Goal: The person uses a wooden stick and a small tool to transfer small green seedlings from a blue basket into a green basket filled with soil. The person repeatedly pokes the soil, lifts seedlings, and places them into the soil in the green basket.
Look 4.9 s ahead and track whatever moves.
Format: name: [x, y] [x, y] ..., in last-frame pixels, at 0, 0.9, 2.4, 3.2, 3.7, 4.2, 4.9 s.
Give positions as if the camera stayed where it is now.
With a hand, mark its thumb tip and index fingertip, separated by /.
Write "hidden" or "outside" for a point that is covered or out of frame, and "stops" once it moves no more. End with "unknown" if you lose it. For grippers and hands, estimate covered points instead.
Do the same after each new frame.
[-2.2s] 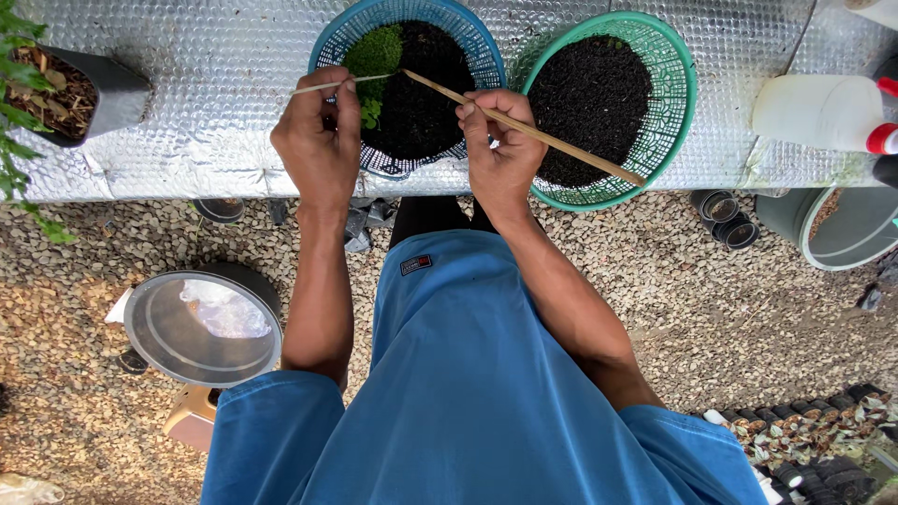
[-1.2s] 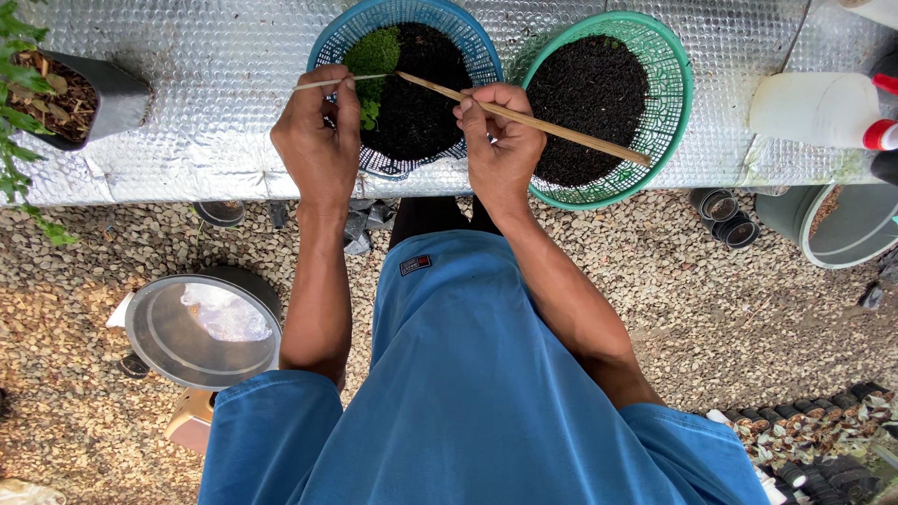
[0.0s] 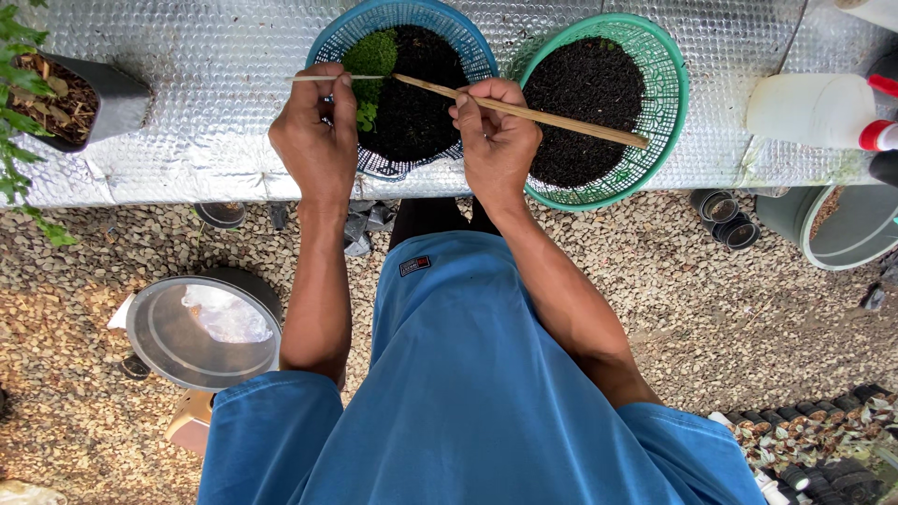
long wooden stick: [521, 111] [537, 109] [697, 168] stops
thin pale skewer: [334, 79] [322, 76] [544, 64] [559, 60] stops
left hand: [339, 76]/[337, 73] [331, 74]/[330, 69] [549, 64]/[547, 52] [569, 52]/[568, 40] [572, 53]/[572, 41] [566, 55]/[565, 42] [574, 54]/[573, 42]
right hand: [463, 96]/[467, 91] [478, 94]/[483, 91] [661, 133]/[667, 134] stops

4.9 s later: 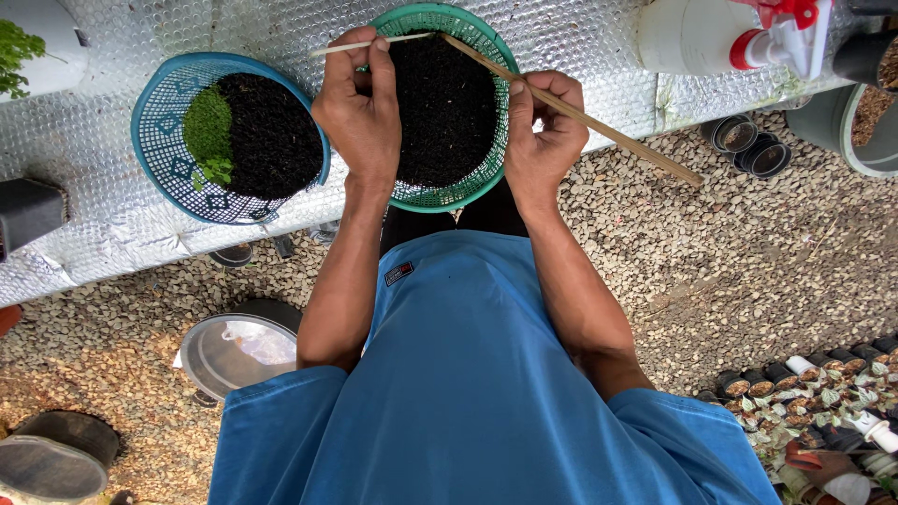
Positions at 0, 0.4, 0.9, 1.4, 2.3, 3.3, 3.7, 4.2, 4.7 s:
long wooden stick: [572, 111] [576, 109] [579, 108] [578, 117] [413, 193] [367, 132] stops
thin pale skewer: [370, 43] [374, 45] [374, 46] [344, 61] [196, 180] [191, 132] stops
left hand: [381, 36]/[374, 24] [385, 37]/[378, 25] [386, 39]/[379, 27] [343, 59]/[338, 48] [202, 176]/[203, 172] [195, 129]/[186, 123] stops
right hand: [519, 82]/[524, 83] [523, 80]/[527, 79] [525, 80]/[531, 79] [525, 89]/[531, 86] [340, 175]/[344, 169] [311, 124]/[312, 120] stops

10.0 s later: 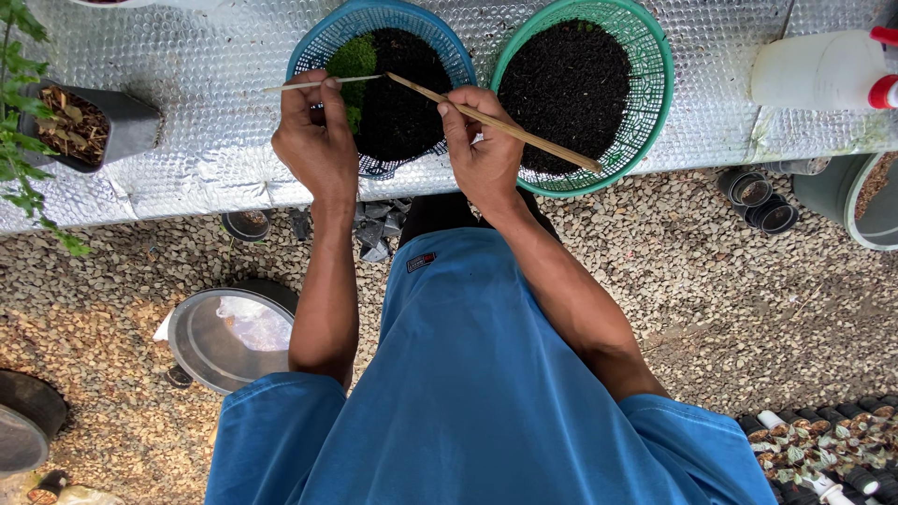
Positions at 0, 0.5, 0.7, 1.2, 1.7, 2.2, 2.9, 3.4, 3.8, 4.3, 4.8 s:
long wooden stick: [494, 122] [551, 135] [631, 177] [691, 157] [685, 152] [676, 153] [672, 152] [675, 153] [674, 150] [709, 166] [534, 118]
thin pale skewer: [323, 83] [324, 89] [345, 95] [526, 58] [534, 58] [530, 58] [530, 64] [535, 62] [529, 65] [363, 138] [282, 114]
left hand: [325, 74]/[323, 71] [320, 86]/[319, 80] [353, 91]/[349, 86] [529, 61]/[528, 49] [539, 59]/[539, 51] [535, 60]/[534, 52] [533, 68]/[532, 57] [543, 64]/[543, 54] [533, 69]/[531, 58] [362, 137]/[359, 130] [290, 108]/[290, 106]
right hand: [444, 106]/[447, 101] [497, 116]/[505, 111] [580, 145]/[589, 142] [653, 122]/[657, 124] [648, 118]/[652, 117] [639, 118]/[644, 117] [635, 116]/[639, 115] [637, 118]/[642, 116] [637, 115]/[641, 115] [665, 129]/[673, 127] [479, 108]/[481, 99]

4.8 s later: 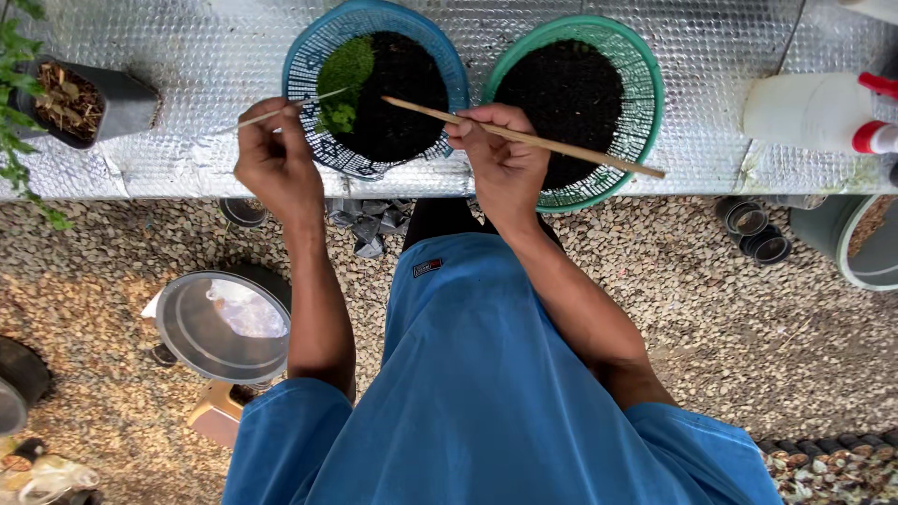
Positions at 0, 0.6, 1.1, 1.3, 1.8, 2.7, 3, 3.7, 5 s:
long wooden stick: [523, 137] [483, 145] [484, 136] [479, 137] [476, 138] [484, 136] [484, 135] [482, 134] [491, 129]
thin pale skewer: [278, 112] [311, 84] [315, 85] [315, 85] [314, 85] [317, 95] [319, 92] [319, 93] [318, 82]
left hand: [286, 107]/[286, 105] [317, 82]/[315, 75] [324, 78]/[322, 74] [325, 77]/[323, 73] [324, 78]/[323, 77] [326, 92]/[321, 88] [325, 87]/[322, 83] [325, 89]/[323, 85] [322, 79]/[321, 76]
right hand: [471, 123]/[473, 115] [437, 120]/[440, 116] [434, 114]/[436, 113] [434, 115]/[434, 114] [430, 116]/[428, 115] [435, 113]/[435, 116] [432, 112]/[434, 114] [432, 112]/[432, 113] [434, 110]/[438, 104]

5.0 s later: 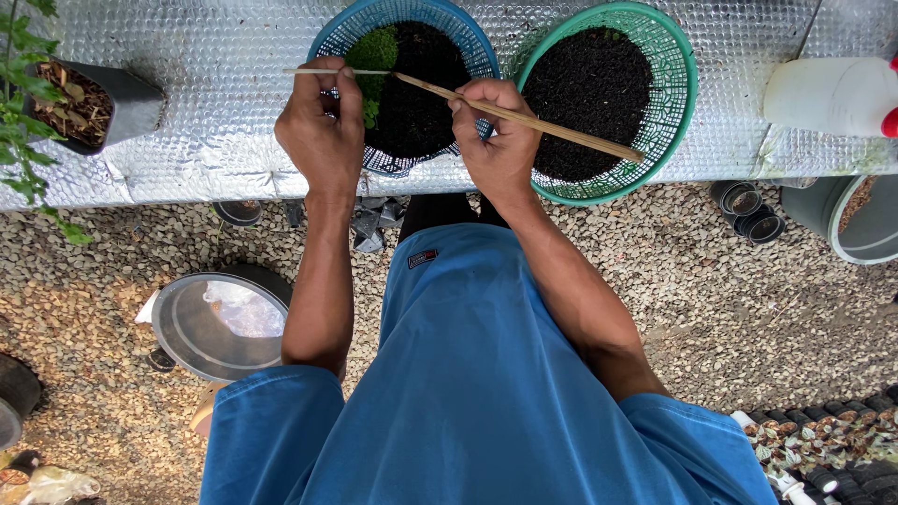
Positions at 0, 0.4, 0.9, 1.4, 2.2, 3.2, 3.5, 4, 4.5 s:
long wooden stick: [519, 118] [526, 118] [521, 121] [518, 119] [673, 205] [693, 173] [687, 175] [689, 173] [681, 171]
thin pale skewer: [335, 72] [334, 68] [328, 67] [328, 66] [389, 82] [560, 55] stops
left hand: [339, 68]/[339, 65] [338, 65]/[336, 63] [334, 60]/[332, 57] [333, 60]/[332, 58] [394, 81]/[393, 73] [574, 45]/[573, 32] [583, 39]/[583, 26] [584, 42]/[584, 29] [579, 48]/[581, 34]
right hand: [459, 100]/[464, 93] [465, 99]/[470, 97] [458, 104]/[465, 99] [457, 102]/[464, 98] [627, 172]/[634, 170] [658, 131]/[665, 133] [655, 130]/[661, 132] [658, 125]/[663, 127] [649, 126]/[654, 128]

